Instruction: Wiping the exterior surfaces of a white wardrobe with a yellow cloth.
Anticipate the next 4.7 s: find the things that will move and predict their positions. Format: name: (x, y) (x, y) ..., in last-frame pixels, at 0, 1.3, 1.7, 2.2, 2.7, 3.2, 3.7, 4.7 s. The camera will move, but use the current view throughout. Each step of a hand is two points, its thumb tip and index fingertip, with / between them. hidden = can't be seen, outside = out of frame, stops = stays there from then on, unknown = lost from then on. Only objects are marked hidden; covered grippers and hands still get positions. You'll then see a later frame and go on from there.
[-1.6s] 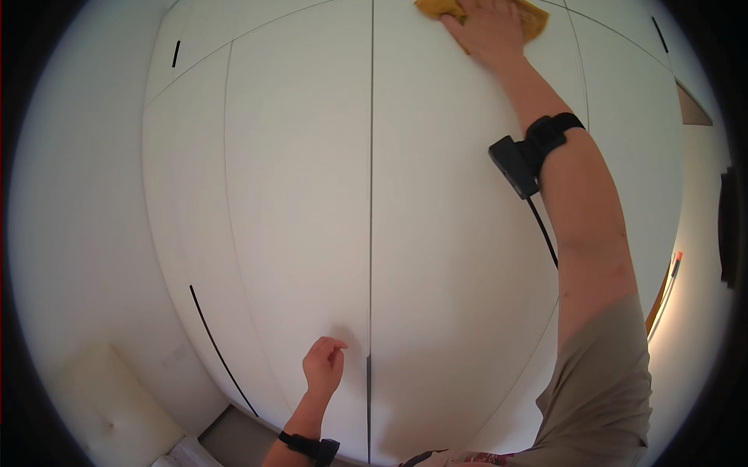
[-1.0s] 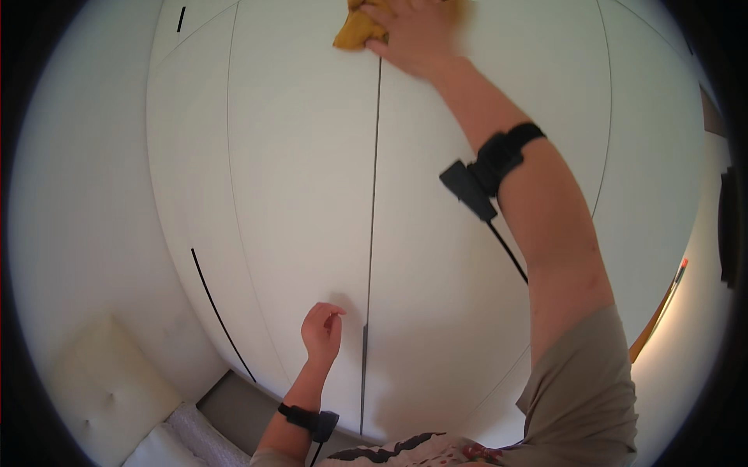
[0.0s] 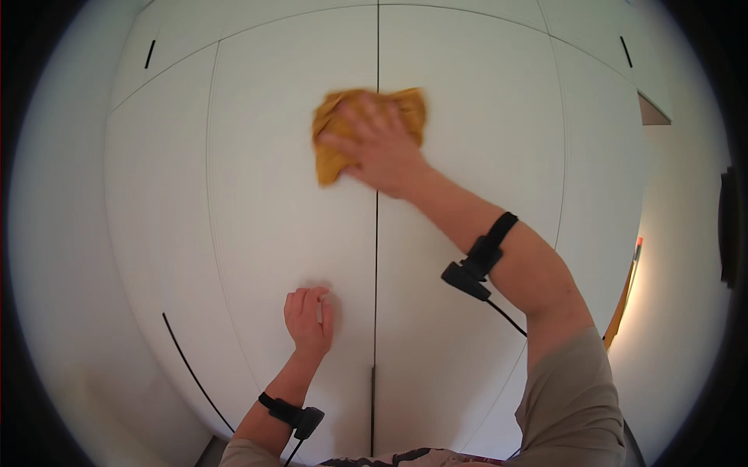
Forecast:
yellow cloth: (365, 128) (573, 58) (613, 89) (531, 44) (454, 109) (533, 62) (486, 132) (600, 139)
left hand: (325, 301)/(324, 290) (321, 280)/(322, 276) (253, 252)/(250, 243) (304, 255)/(306, 247) (399, 271)/(405, 264) (421, 271)/(425, 262) (386, 276)/(388, 269) (381, 275)/(388, 268)
right hand: (348, 161)/(334, 125) (548, 52)/(562, 37) (590, 73)/(607, 65) (502, 43)/(521, 20) (428, 137)/(423, 99) (500, 72)/(504, 41) (481, 166)/(463, 135) (571, 133)/(583, 104)

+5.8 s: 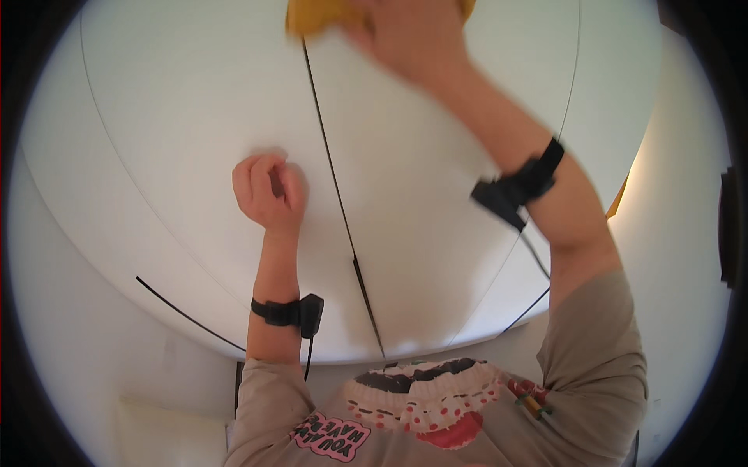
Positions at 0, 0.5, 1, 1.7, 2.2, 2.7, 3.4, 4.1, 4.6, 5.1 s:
yellow cloth: (356, 12) (358, 154) (549, 27) (542, 12) (508, 235) (586, 15) (506, 199) hidden (552, 183) (627, 2)
left hand: (277, 167)/(279, 158) (272, 175)/(275, 163) (269, 167)/(277, 157) (262, 172)/(271, 163) (291, 165)/(291, 158) (315, 189)/(320, 181) (322, 192)/(328, 183) (388, 196)/(394, 190) (489, 181)/(496, 177) (465, 201)/(475, 201)
right hand: (335, 29)/outside (364, 195)/(323, 180) (513, 44)/outside (543, 27)/outside (510, 252)/(492, 245) (575, 49)/(571, 7) (509, 226)/(487, 215) unknown

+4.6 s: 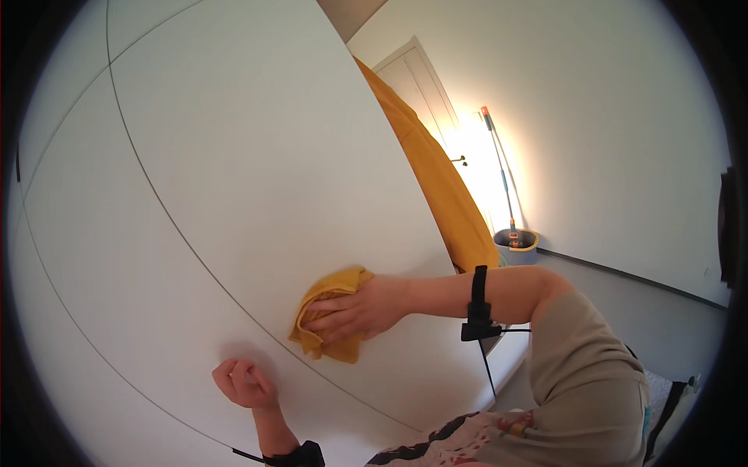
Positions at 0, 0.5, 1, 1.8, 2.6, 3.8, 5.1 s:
yellow cloth: (332, 313) (252, 71) (376, 182) (323, 193) (443, 327) (256, 306) (259, 408)
left hand: (244, 368)/(245, 364) (257, 382)/(262, 379) (249, 392)/(254, 389) (255, 382)/(260, 380) (263, 388)/(267, 384) (206, 424)/(209, 421) (240, 454)/(244, 453)
right hand: (359, 336)/(321, 340) (251, 77)/(238, 35) (373, 218)/(357, 181) (327, 201)/(303, 156) (435, 346)/(435, 324) (249, 323)/(220, 291) (272, 419)/(246, 420)

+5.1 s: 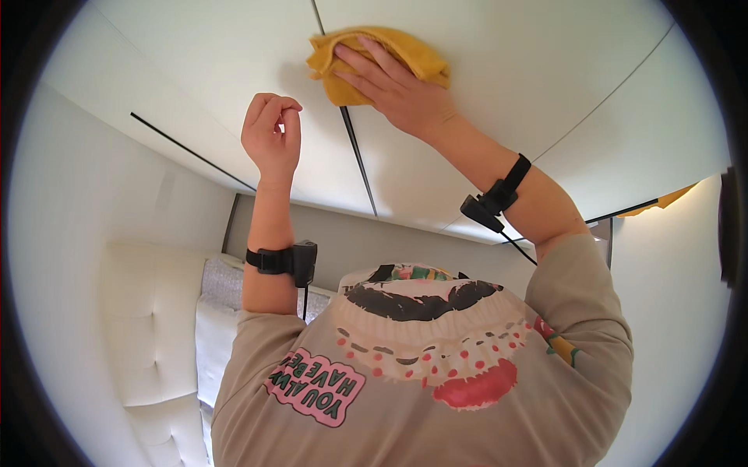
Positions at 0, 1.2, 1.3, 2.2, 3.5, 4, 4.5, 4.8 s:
yellow cloth: (374, 63) (431, 162) (432, 165) (493, 143) (499, 138) (494, 131) (538, 194) (482, 215)
left hand: (289, 107)/(297, 109) (405, 148)/(412, 150) (407, 149)/(415, 151) (512, 106)/(535, 95) (504, 113)/(523, 106) (500, 116)/(518, 105) (494, 110)/(512, 103) (501, 118)/(521, 112)
right hand: (375, 86)/(342, 67) (416, 170)/(411, 161) (417, 174)/(412, 164) (476, 148)/(485, 133) (480, 144)/(486, 129) (465, 129)/(489, 118) (536, 189)/(547, 198) (491, 214)/(489, 216)

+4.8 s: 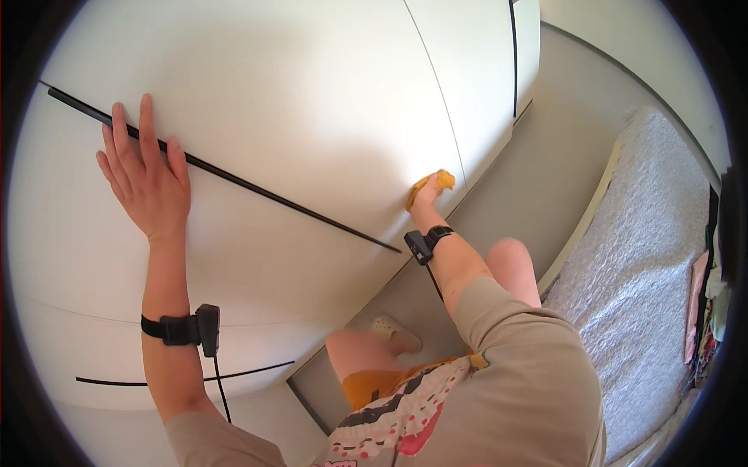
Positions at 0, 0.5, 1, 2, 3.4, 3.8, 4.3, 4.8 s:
yellow cloth: (430, 187) (248, 145) (346, 228) (256, 138) (316, 152) (278, 146) (435, 151) (430, 170)
left hand: (166, 132)/(150, 94) (158, 136)/(143, 103) (153, 140)/(141, 107) (155, 139)/(139, 103) (154, 137)/(142, 105) (155, 134)/(144, 104) (151, 143)/(141, 112) (140, 156)/(127, 125)
right hand: (433, 174)/(437, 177) (233, 185)/(226, 144) (345, 242)/(334, 227) (242, 162)/(225, 137) (297, 171)/(305, 138) (265, 174)/(246, 142) (424, 157)/(440, 147) (427, 174)/(435, 167)

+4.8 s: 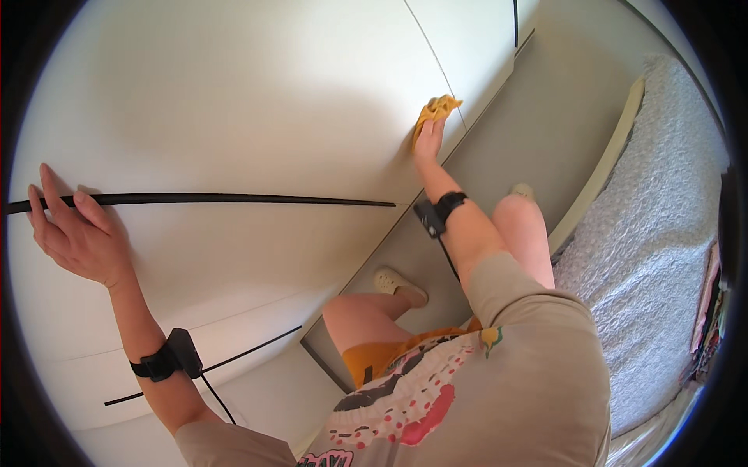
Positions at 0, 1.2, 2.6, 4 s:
yellow cloth: (435, 114) (411, 192) outside outside
left hand: (70, 186)/(51, 160) (55, 209)/(36, 183) (71, 194)/(44, 172) (74, 201)/(45, 180)
right hand: (431, 119)/(440, 110) (421, 179)/(415, 184) outside unknown

